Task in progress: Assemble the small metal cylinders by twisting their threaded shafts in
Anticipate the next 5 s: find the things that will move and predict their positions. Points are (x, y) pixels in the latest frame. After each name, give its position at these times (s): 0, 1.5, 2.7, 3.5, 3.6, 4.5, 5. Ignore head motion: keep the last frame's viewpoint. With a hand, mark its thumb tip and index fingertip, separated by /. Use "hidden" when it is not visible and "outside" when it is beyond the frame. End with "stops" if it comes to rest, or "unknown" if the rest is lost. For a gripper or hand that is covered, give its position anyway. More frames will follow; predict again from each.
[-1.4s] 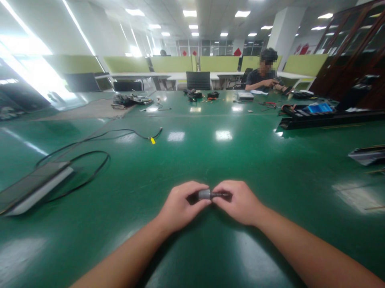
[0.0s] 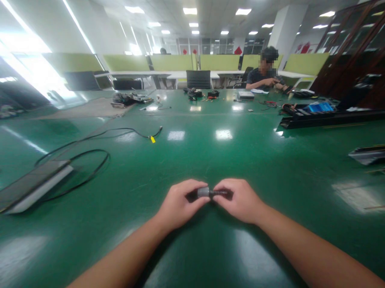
right hand: (216, 197)/(214, 197) (216, 196)/(215, 195) (218, 194)/(217, 194) (220, 193)/(218, 192) stops

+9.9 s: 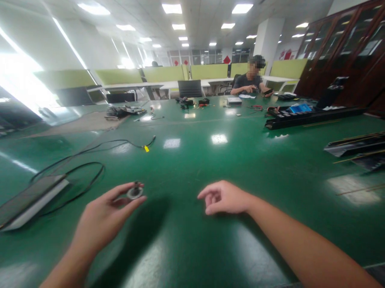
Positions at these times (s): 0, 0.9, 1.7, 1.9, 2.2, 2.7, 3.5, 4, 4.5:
right hand: (206, 216)/(198, 201) (204, 207)/(199, 193) (202, 203)/(197, 196) (202, 202)/(198, 199) (201, 203)/(199, 201) (202, 202)/(200, 201) stops

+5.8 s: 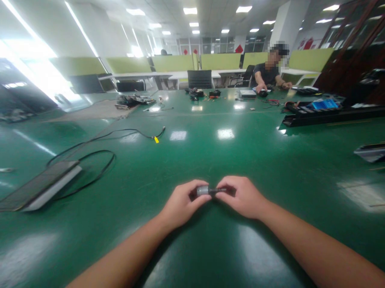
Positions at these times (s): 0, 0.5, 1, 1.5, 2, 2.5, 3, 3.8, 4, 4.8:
left hand: (209, 196)/(209, 188) (208, 195)/(208, 187) (208, 194)/(208, 186) (206, 192)/(206, 185) (204, 191)/(205, 183) stops
right hand: (218, 195)/(217, 193) (219, 194)/(218, 193) (220, 194)/(219, 193) (220, 191)/(219, 191) (221, 190)/(220, 190) stops

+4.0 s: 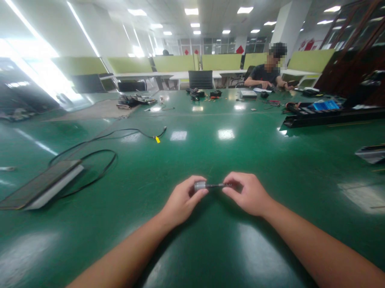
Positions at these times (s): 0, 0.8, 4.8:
right hand: (225, 189)/(224, 189) (225, 190)/(224, 189) (217, 237)/(209, 219)

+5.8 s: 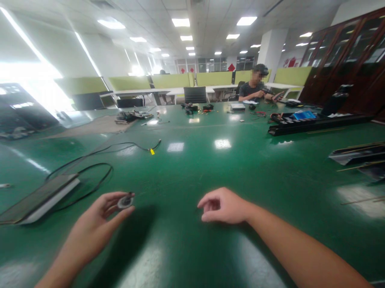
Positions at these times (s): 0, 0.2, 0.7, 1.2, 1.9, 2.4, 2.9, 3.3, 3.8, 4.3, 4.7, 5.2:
small metal cylinder with threaded shaft: (169, 193) (181, 188) (196, 197) stops
right hand: (202, 220)/(198, 209) (213, 193)/(208, 184) (212, 202)/(204, 189) (206, 205)/(201, 196) (204, 206)/(201, 203) (204, 204)/(202, 203) (204, 205)/(202, 202) stops

